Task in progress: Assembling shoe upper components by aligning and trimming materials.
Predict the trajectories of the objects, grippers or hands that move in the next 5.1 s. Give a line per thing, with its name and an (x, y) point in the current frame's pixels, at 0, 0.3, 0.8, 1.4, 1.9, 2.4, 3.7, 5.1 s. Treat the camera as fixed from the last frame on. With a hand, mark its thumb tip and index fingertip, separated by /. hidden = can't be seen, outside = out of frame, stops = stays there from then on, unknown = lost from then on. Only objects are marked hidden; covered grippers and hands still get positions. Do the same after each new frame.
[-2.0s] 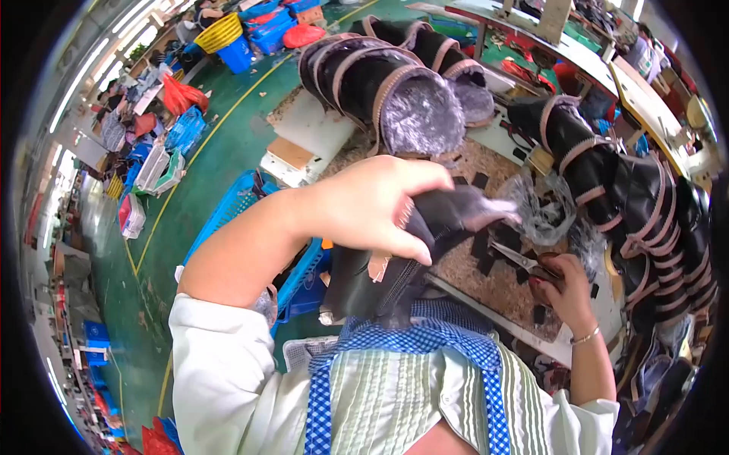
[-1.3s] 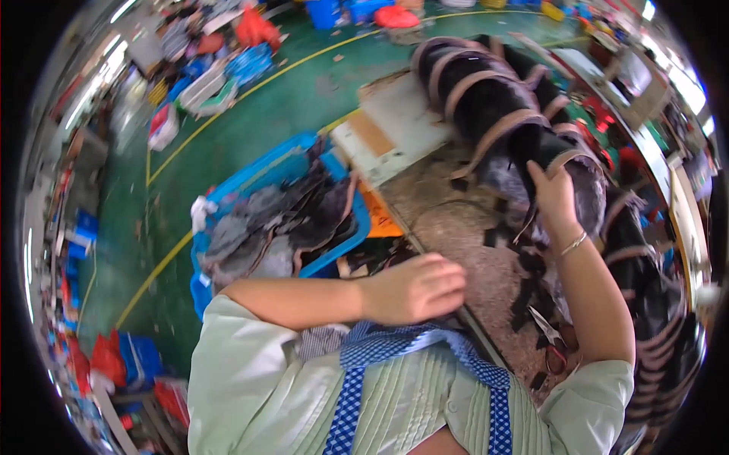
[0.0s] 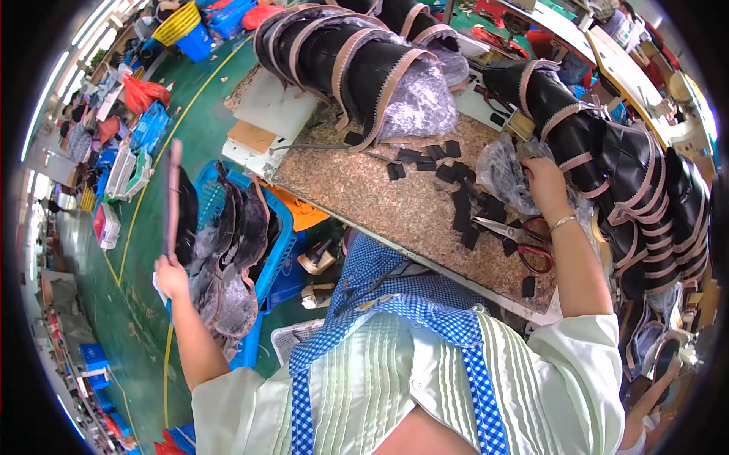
black fur-lined boot upper: (180, 207) (111, 166) (391, 217) (394, 217) (394, 216) (390, 213) (389, 199) (419, 216)
left hand: (172, 255)/(167, 260) (219, 243)/(213, 237) (387, 261)/(389, 233) (313, 190)/(294, 185) (303, 184)/(297, 163) (374, 250)/(383, 240) (398, 230)/(388, 221) (401, 230)/(399, 220)
right hand: (530, 172)/(526, 164) (538, 164)/(530, 152) (416, 242)/(410, 237) (459, 227)/(467, 197) (409, 245)/(402, 231) (404, 220)/(402, 213) (401, 207)/(401, 203) (505, 255)/(521, 222)

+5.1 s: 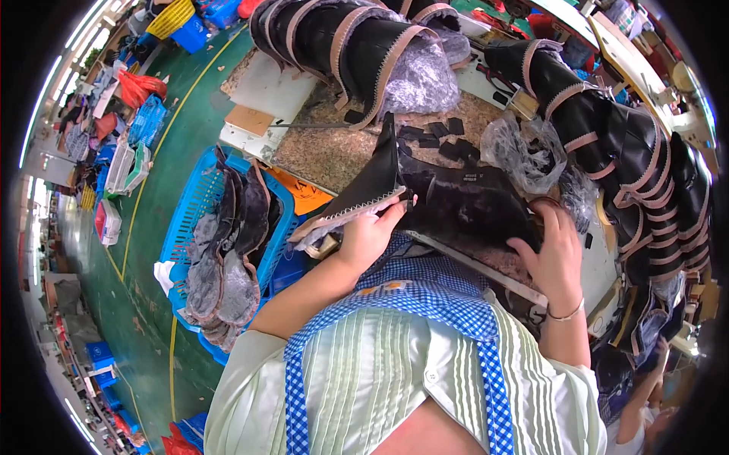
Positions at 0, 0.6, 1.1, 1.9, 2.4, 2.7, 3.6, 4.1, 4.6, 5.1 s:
black fur-lined boot upper: (427, 193) (420, 176) (420, 185) (424, 196) (421, 198) (424, 183) (422, 178) (421, 198) (429, 204) (424, 276)
left hand: (409, 207)/(407, 198) (419, 199)/(427, 191) (446, 209)/(449, 198) (446, 223)/(450, 212) (443, 223)/(448, 209) (440, 226)/(448, 209) (435, 220)/(434, 214) (440, 227)/(449, 214) (417, 311)/(443, 288) (452, 265)/(466, 215)
right hand: (514, 236)/(531, 202) (472, 218)/(464, 197) (481, 201)/(489, 193) (517, 210)/(526, 210) (481, 215)/(468, 215) (461, 214)/(457, 205) (455, 226)/(459, 217) (471, 233)/(469, 219) (502, 158)/(508, 151) (504, 227)/(512, 183)

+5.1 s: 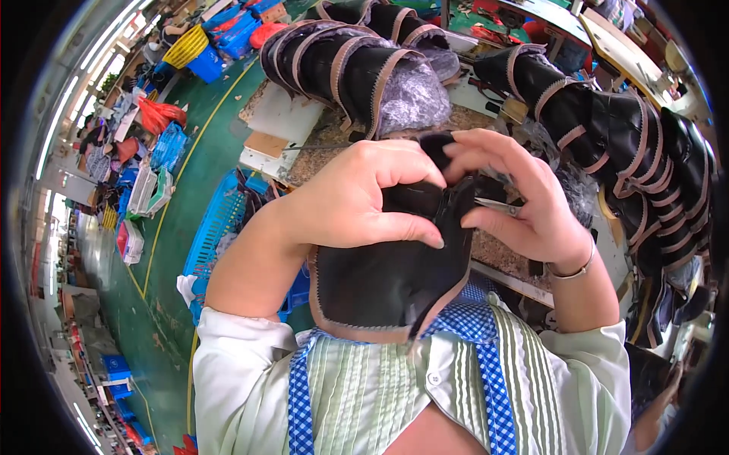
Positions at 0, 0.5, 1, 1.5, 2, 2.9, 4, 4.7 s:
black fur-lined boot upper: (399, 256) (404, 263) (392, 151) (393, 257) (388, 245) (378, 251) (381, 268) (435, 290)
red-handled scissors: (510, 210) (510, 210) (510, 210) (510, 210) (517, 216) (502, 229) (488, 227) (511, 225)
left hand: (427, 247)/(434, 202) (429, 251)/(419, 208) (396, 148)/(361, 134) (405, 193)/(416, 167) (384, 198)/(397, 168) (378, 175)/(391, 192) (412, 250)/(434, 155) (506, 200)/(531, 173)
right hand: (469, 209)/(464, 166) (471, 220)/(475, 201) (476, 164)/(473, 131) (457, 221)/(451, 206) (536, 230)/(536, 210) (511, 256)/(529, 214) (495, 271)/(508, 223) (512, 207)/(490, 209)

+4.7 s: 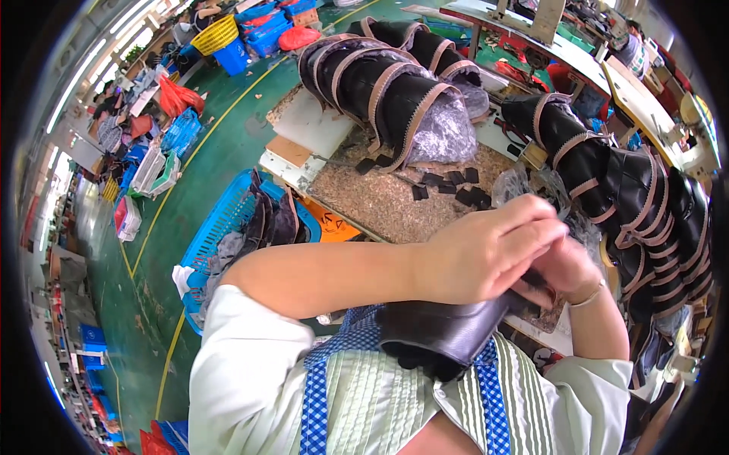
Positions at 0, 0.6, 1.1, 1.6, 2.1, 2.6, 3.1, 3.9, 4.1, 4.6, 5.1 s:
black fur-lined boot upper: (447, 321) (465, 115) (465, 103) stops
black fur-lined boot upper: hidden hidden (255, 282) (148, 158) (411, 214) (420, 215) (404, 220) (411, 211) stops
left hand: (530, 249)/(556, 229) (331, 231)/(330, 225) (246, 269)/(234, 262) (214, 223)/(207, 207) (400, 256)/(419, 221) (318, 195)/(294, 185) (321, 194)/(308, 175) (395, 253)/(406, 244) (395, 252)/(405, 243) (399, 260)/(408, 252) (398, 262)/(405, 255)
right hand: (527, 252)/(505, 251) (459, 140)/(475, 142) (467, 142)/(476, 118) (550, 199)/(547, 193) (542, 200)/(537, 193) (562, 170)/(562, 162) (448, 229)/(442, 217) (445, 224)/(439, 213) (437, 227)/(432, 219) (426, 229)/(423, 231) (422, 235)/(418, 237)

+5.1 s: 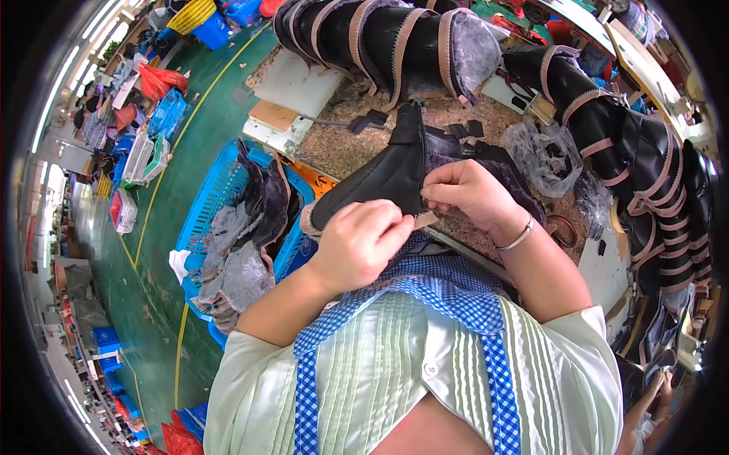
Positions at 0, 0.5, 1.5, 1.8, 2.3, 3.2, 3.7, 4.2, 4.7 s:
left hand: (399, 229)/(406, 221) (414, 213)/(408, 201) (408, 177)/(408, 178) (409, 176)/(408, 176) (414, 191)/(414, 183) (418, 186)/(424, 177) (434, 198)/(435, 186) (435, 202)/(436, 190) (434, 201)/(433, 197)
right hand: (425, 196)/(420, 198) (420, 174)/(417, 167) (426, 182)/(423, 170) (423, 179)/(423, 168) (420, 177)/(417, 165) (465, 203)/(470, 170) (479, 197)/(488, 183) (463, 189)/(460, 183) (452, 193)/(452, 184)

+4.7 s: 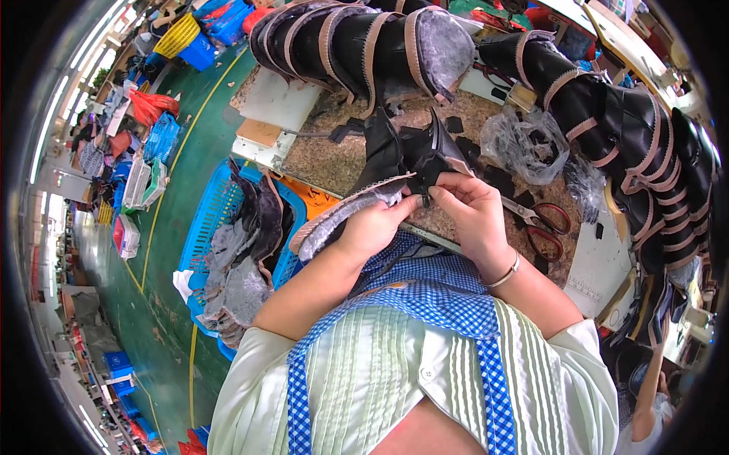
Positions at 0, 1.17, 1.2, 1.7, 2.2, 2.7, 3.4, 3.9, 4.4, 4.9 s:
black fur-lined boot upper: (396, 162) (403, 222) (404, 218) (411, 245) (391, 266) (389, 145) (391, 244) (371, 251) (370, 258) (373, 252)
red-handled scissors: (529, 216) (529, 216) (529, 216) (529, 216) hidden hidden (530, 217) (542, 208) (493, 220) (506, 213)
left hand: (416, 201)/(416, 197) (442, 262)/(445, 225) (442, 264)/(445, 225) (380, 292)/(406, 198) (433, 246)/(428, 197) (386, 111)/(350, 100) (379, 184)/(379, 181) (369, 198)/(388, 182) (374, 219)/(400, 186) (383, 221)/(399, 136)
right hand: (433, 191)/(432, 181) (460, 150)/(462, 138) (458, 150)/(456, 133) (469, 236)/(471, 177) (471, 244)/(476, 175) (482, 160)/(474, 124) (540, 220)/(543, 198) (566, 233)/(568, 209) (498, 248)/(520, 205) (499, 246)/(522, 220)

